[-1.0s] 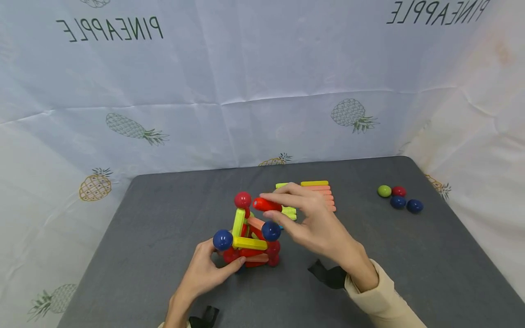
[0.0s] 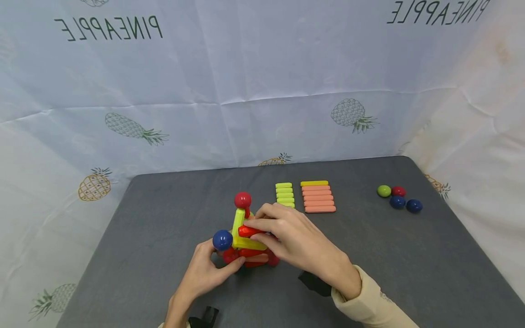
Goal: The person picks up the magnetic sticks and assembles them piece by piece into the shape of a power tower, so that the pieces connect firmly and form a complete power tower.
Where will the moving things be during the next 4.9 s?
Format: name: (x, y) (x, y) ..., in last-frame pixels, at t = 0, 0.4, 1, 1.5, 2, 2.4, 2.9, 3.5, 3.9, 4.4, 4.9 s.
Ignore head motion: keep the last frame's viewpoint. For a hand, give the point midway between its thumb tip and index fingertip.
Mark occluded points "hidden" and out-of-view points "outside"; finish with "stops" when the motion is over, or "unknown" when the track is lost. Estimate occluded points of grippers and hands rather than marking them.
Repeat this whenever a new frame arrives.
short red magnetic stick: (250, 232) (244, 240) (241, 238) (228, 235) (227, 234) (228, 233) (228, 229) (233, 230) (234, 230) (232, 231) (228, 219)
short light-blue magnetic stick: (282, 225) (282, 225) (282, 225) (282, 225) (282, 224) (283, 228) (284, 205) (257, 230) (253, 238) (251, 244) (238, 239)
left hand: (241, 253) (241, 254) (235, 252) (217, 241) (226, 239) (228, 236) (228, 236) (232, 238) (232, 237) (233, 237) (221, 232)
right hand: (248, 240) (242, 247) (240, 241) (277, 216) (277, 227) (280, 233) (277, 212) (253, 239) (250, 245) (244, 258) (244, 248)

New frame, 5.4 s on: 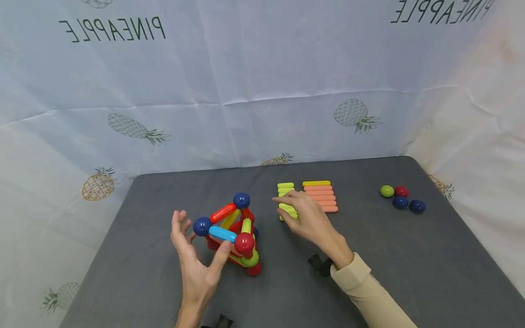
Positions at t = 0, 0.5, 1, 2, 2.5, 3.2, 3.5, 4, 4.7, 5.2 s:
magnetic stick-and-ball tower: (233, 235) (234, 235) (243, 236) (252, 242) (251, 238) (252, 235) (260, 234) stops
short red magnetic stick: (222, 213) (223, 213) (237, 211) (256, 213) (260, 210) (264, 207) (268, 212) stops
short light-blue magnetic stick: (222, 234) (223, 235) (228, 231) (241, 228) (243, 220) (247, 215) stops
short lime-green magnetic stick: (286, 218) (287, 218) (290, 223) (257, 241) (258, 239) (258, 234) stops
left hand: (200, 226) (220, 226) (227, 227) (236, 230) (240, 230) (241, 229) (238, 227) (246, 226) stops
right hand: (274, 211) (285, 224) (287, 225) (257, 247) (254, 252) (247, 243) (270, 221) (324, 203) (297, 208) (287, 220)

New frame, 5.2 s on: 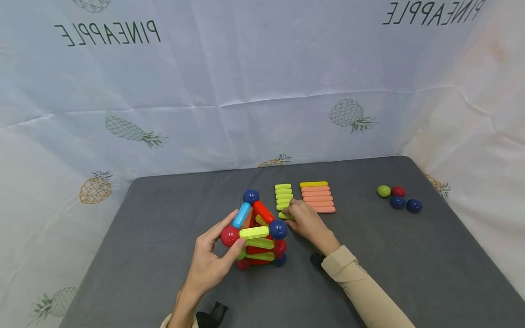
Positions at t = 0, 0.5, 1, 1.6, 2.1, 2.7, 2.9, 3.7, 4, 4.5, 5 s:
short lime-green magnetic stick: (285, 215) (279, 197) (248, 184) stops
short lime-green magnetic stick: (282, 207) (282, 207) (282, 207) (282, 207) (282, 207) (282, 207) (282, 209) (283, 194) (281, 203) (279, 216) (280, 216)
left hand: (241, 227) (240, 227) (241, 227) (241, 227) (241, 227) (241, 227) (241, 227) (241, 227) (240, 227) (238, 227) (240, 212)
right hand: (284, 220) (275, 199) (246, 185) (251, 183) (278, 204) (283, 214) (283, 214) (280, 199) (278, 208) (278, 213) (279, 198)

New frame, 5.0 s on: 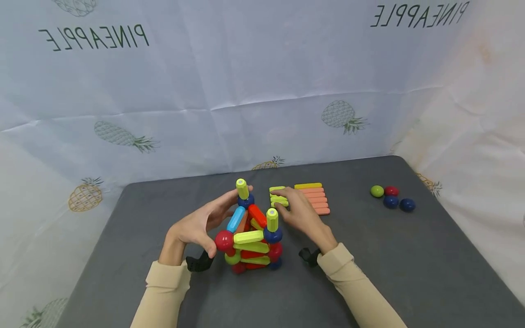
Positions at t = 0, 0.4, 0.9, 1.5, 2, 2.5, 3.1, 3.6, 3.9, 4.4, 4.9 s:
short red magnetic stick: (258, 216) (253, 220) (246, 216) stops
short light-blue magnetic stick: (235, 220) (231, 230) (237, 237) (254, 231) stops
short lime-green magnetic stick: (249, 237) (249, 243) (260, 233) (267, 213) stops
short lime-green magnetic stick: (243, 189) (231, 198) (219, 208) (226, 220) stops
short lime-green magnetic stick: (272, 220) (270, 220) (267, 199) (254, 183) stops
short lime-green magnetic stick: (280, 203) (277, 204) (284, 213) (282, 197) (279, 216) stops
lime-green magnetic ball: (377, 191) (377, 191) (377, 191) (377, 191) (377, 191) (377, 191) (373, 190) (354, 190) (309, 166) (250, 170) (252, 171)
left hand: (232, 216) (231, 223) (238, 227) (251, 224) stops
right hand: (272, 201) (276, 209) (279, 216) (278, 201) (276, 221) (319, 183) (372, 189) (351, 189) (307, 166) (245, 174) (257, 169)

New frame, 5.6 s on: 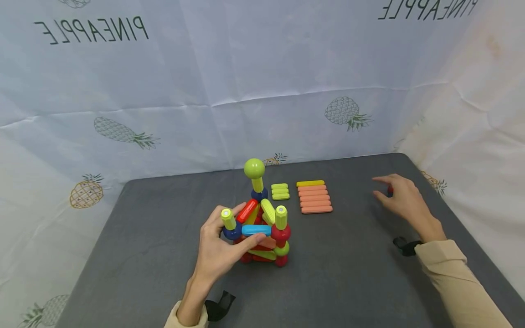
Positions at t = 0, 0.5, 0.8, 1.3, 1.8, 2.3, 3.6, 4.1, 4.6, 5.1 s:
dark-blue magnetic ball: (394, 202) (393, 203) (384, 202) (338, 178) (283, 200) (280, 205) (285, 204) stops
red magnetic ball: (390, 190) (390, 190) (390, 190) (390, 190) (390, 190) (390, 190) (389, 182) (378, 184) (331, 149) (235, 212)
left hand: (254, 222) (254, 223) (254, 222) (254, 222) (255, 222) (254, 222) (254, 221) (254, 221) (257, 223) (242, 232)
right hand: (376, 187) (392, 205) (378, 202) (333, 183) (276, 207) (272, 213) (390, 179) (375, 183) (329, 150) (224, 219)

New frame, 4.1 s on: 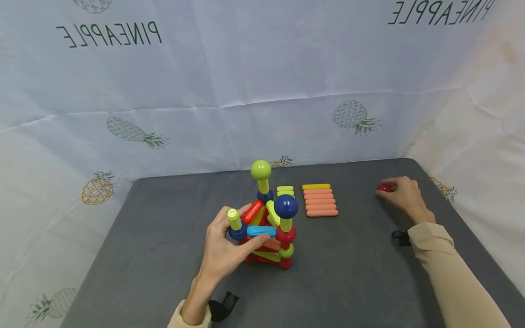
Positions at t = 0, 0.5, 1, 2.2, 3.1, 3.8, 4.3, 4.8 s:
red magnetic ball: (386, 189) (338, 153) (242, 213) (237, 213) stops
long salmon-pink magnetic stick: (322, 213) (322, 213) (322, 213) (322, 213) (320, 213) (320, 210) (316, 180) (277, 180)
left hand: (260, 222) (263, 224) (248, 233) (250, 230) stops
right hand: (382, 187) (336, 154) (231, 220) (303, 185) (319, 213) (318, 213) (310, 184) (269, 185)

